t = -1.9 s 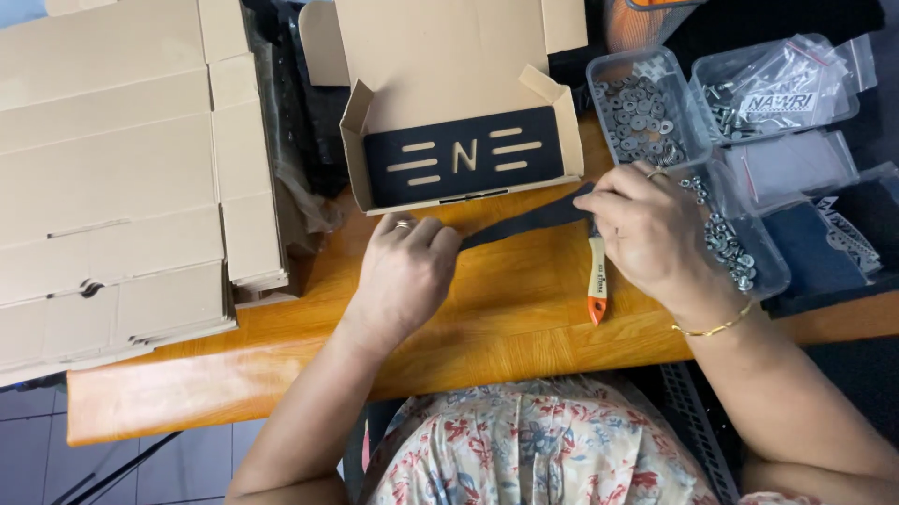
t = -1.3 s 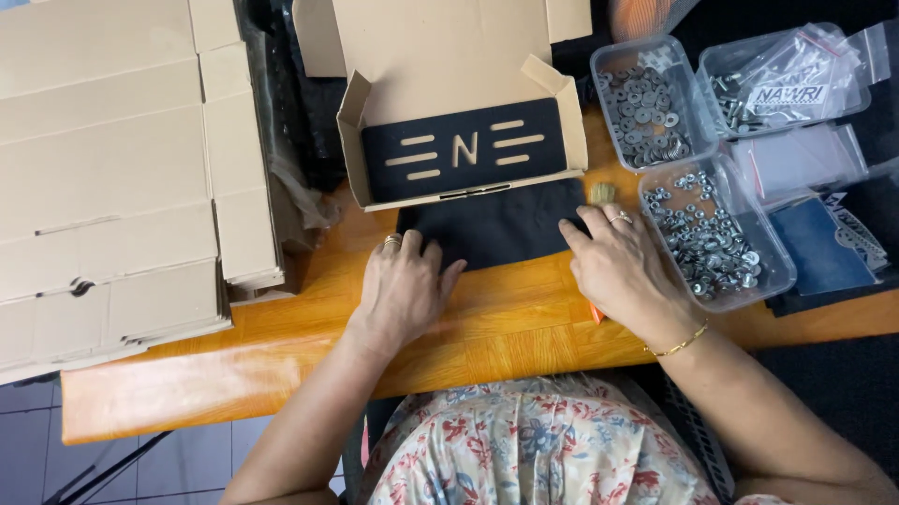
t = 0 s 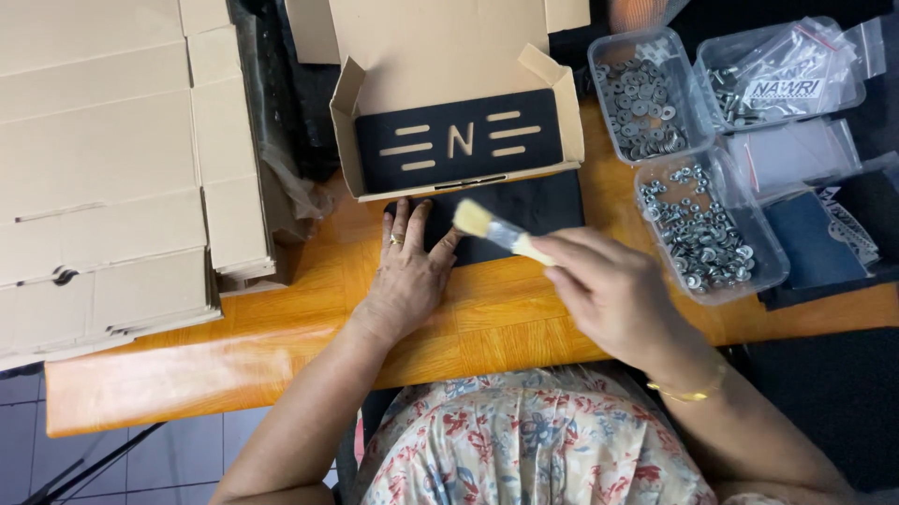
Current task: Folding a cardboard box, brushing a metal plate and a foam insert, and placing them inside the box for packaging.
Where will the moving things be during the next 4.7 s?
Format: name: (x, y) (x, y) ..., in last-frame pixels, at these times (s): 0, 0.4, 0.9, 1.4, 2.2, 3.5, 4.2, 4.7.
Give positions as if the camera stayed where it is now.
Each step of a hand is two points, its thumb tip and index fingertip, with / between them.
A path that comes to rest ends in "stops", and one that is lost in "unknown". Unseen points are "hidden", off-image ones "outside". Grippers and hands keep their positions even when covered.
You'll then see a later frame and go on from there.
paintbrush with orange-tipped handle: (523, 244) (607, 226) (623, 207) (500, 245) (563, 220) (484, 230) (469, 239) (649, 206)
left hand: (448, 257)/(462, 221) (450, 259)/(438, 232) (450, 258)/(438, 232) (457, 262)/(438, 229) (457, 263)/(435, 226) (458, 261)/(417, 191) (465, 271)/(430, 198) (470, 266)/(451, 210)
right hand: (555, 265)/(538, 241) (626, 244)/(612, 233) (642, 244)/(633, 219) (492, 242)/(489, 225) (579, 226)/(568, 221) (497, 222)/(492, 221) (470, 225)/(465, 227) (656, 184)/(657, 188)

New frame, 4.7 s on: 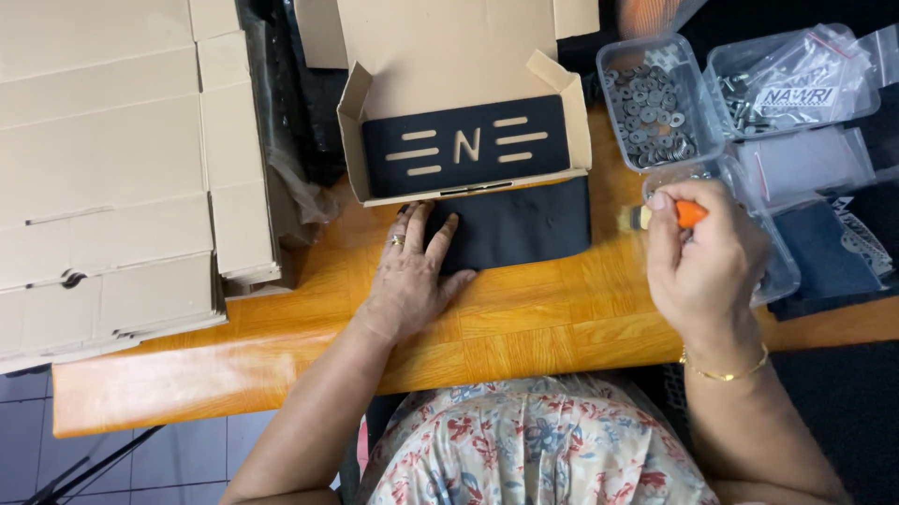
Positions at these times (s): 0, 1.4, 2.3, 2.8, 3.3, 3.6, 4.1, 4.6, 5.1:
black foam insert: (497, 229) (519, 239) (532, 233) (523, 248) (506, 236) (502, 237) (507, 230) stops
paintbrush with orange-tipped handle: (655, 216) (657, 208) (675, 272) (652, 236) (616, 237) (541, 264) (632, 206) (573, 240) (496, 263)
left hand: (473, 272)/(455, 216) (452, 298)/(462, 239) (452, 257)/(464, 249) (433, 241)/(426, 250) (432, 242)/(413, 239) (435, 240)/(416, 234) (430, 234)/(416, 236) stops
right hand: (662, 195)/(663, 198) (665, 196)/(663, 195) (588, 267)/(583, 230) (612, 228)/(624, 209) (593, 212)/(601, 191) (528, 279)/(528, 255) (620, 206)/(630, 206) (572, 248)/(582, 246) (499, 272)/(499, 264)

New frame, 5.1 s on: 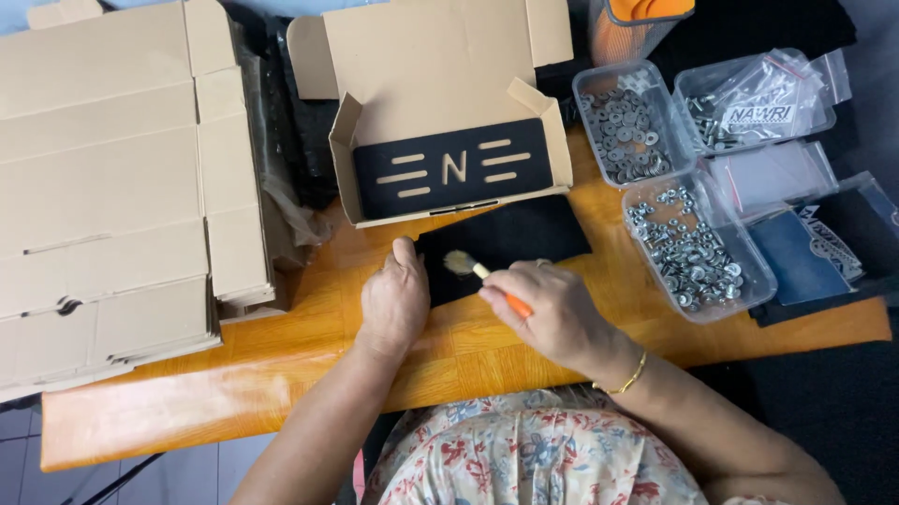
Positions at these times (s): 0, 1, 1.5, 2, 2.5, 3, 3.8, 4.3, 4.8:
black foam insert: (496, 244) (494, 251) (495, 250) (499, 259) (503, 270) (497, 177) (464, 167) (468, 171) (464, 178)
paintbrush with orange-tipped handle: (487, 278) (603, 236) (633, 232) (624, 241) (593, 256) stops
left hand: (421, 255)/(409, 255) (423, 258)/(411, 257) (420, 261)/(406, 258) (420, 265)/(409, 251) (420, 268)/(422, 264) (374, 183)/(366, 169) (381, 157)/(370, 136) (383, 165)/(378, 162) (384, 161)/(380, 161)
right hand: (492, 289)/(492, 281) (586, 264)/(585, 260) (614, 256)/(611, 240) (609, 290)/(612, 271) (563, 288)/(570, 235) (596, 170)/(616, 176) (532, 126)/(534, 116) (535, 140)/(527, 121) (533, 145)/(518, 133)

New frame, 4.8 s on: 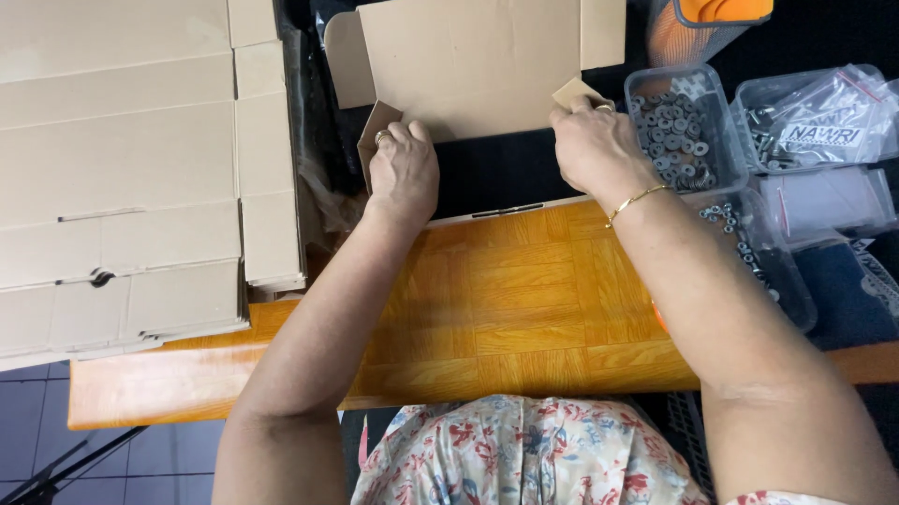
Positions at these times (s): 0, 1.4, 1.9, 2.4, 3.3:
left hand: (416, 147)/(413, 146) (503, 208)/(450, 164) (504, 210)/(451, 168) (503, 205)/(447, 167) (521, 250)/(453, 182)
right hand: (574, 144)/(559, 130) (534, 162)/(538, 168) (508, 174)/(537, 168) (537, 174)/(570, 148) (542, 177)/(572, 170)

